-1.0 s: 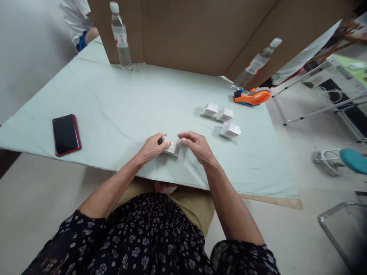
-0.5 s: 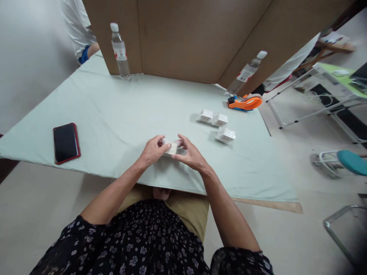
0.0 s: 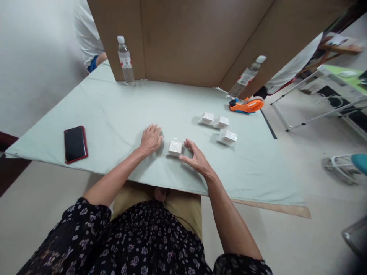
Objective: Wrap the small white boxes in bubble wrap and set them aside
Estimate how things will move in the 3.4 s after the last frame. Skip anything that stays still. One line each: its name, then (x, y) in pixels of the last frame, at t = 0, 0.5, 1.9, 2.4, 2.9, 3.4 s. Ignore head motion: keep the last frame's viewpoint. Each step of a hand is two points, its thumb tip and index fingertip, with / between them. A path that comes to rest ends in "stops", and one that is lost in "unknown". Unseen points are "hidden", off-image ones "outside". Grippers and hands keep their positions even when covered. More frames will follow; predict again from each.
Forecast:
smartphone in red case: (76, 144) (76, 144) (49, 136) (71, 132) (67, 142) (67, 142)
left hand: (160, 137)/(161, 130) (142, 179)/(136, 163) (55, 137)/(35, 129) (78, 137)/(58, 125) unknown
right hand: (179, 157)/(184, 139) (181, 157)/(185, 145) (111, 116)/(119, 109) (72, 230)/(72, 223) (185, 167)/(183, 167) (181, 135)/(184, 141)

